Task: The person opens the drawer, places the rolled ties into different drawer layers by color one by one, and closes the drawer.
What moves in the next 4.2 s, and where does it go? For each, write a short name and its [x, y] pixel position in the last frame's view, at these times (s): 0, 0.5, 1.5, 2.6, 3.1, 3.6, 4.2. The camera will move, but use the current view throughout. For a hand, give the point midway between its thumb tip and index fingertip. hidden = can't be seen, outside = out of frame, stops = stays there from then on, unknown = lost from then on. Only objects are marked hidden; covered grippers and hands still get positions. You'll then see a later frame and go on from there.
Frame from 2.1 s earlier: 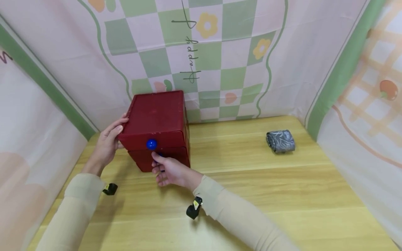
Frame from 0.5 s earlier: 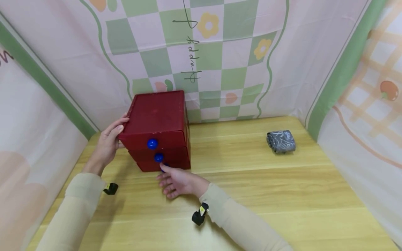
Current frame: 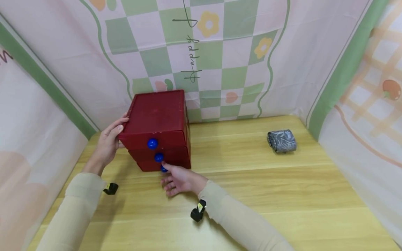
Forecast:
red drawer with blue knob: [163, 166] [163, 165] [162, 166] [163, 171] [162, 176] [162, 181] [161, 186]
right hand: [170, 169] [168, 170] [168, 170] [167, 181] [165, 188] [164, 199] [163, 210]

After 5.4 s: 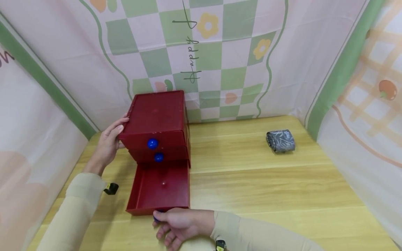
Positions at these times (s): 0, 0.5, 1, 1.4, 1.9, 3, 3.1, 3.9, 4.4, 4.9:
right hand: [163, 220] [163, 220] [161, 227] [159, 239] [171, 215] [217, 163] [224, 158] [272, 129] [291, 126] [292, 129]

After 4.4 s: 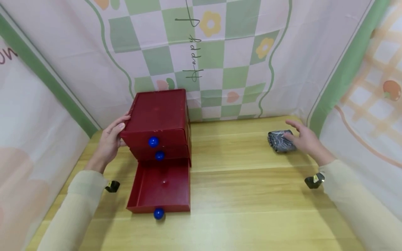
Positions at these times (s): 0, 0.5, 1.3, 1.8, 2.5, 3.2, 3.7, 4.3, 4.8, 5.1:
rolled gray patterned tie: [281, 141] [280, 141] [278, 143] [278, 143] [277, 143] [276, 143] [274, 143] [267, 139] [261, 139] [257, 138]
right hand: [293, 126] [294, 129] [291, 133] [291, 133] [288, 135] [288, 135] [286, 134] [278, 132] [272, 131] [269, 131]

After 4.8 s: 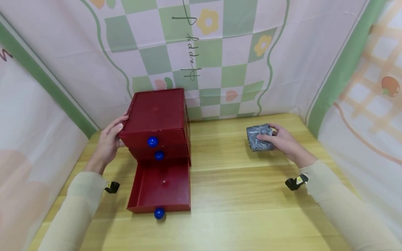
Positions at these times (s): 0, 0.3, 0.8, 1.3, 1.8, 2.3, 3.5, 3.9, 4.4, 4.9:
rolled gray patterned tie: [260, 137] [256, 137] [249, 135] [241, 138] [229, 142] [218, 147] [184, 163] [171, 168] [150, 179] [146, 182]
right hand: [271, 129] [268, 129] [259, 129] [250, 131] [237, 136] [226, 141] [191, 155] [178, 159] [155, 172] [152, 178]

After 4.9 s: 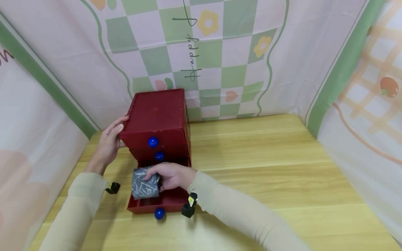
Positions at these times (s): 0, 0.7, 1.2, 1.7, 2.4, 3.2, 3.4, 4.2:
rolled gray patterned tie: [146, 183] [150, 184] [151, 187] [153, 184] [153, 184] [162, 181] stops
right hand: [152, 178] [157, 177] [158, 180] [160, 176] [162, 174] [151, 221] [152, 228] [159, 226]

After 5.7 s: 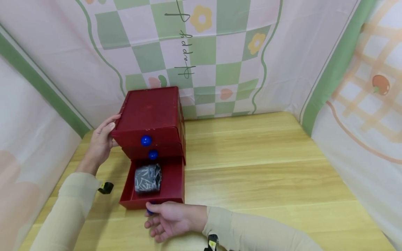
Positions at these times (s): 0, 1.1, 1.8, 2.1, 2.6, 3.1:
red drawer with blue knob: [155, 186] [155, 178] [156, 178] [158, 174] [158, 172] [158, 168]
right hand: [154, 210] [156, 195] [158, 193] [161, 185] [161, 182] [161, 176]

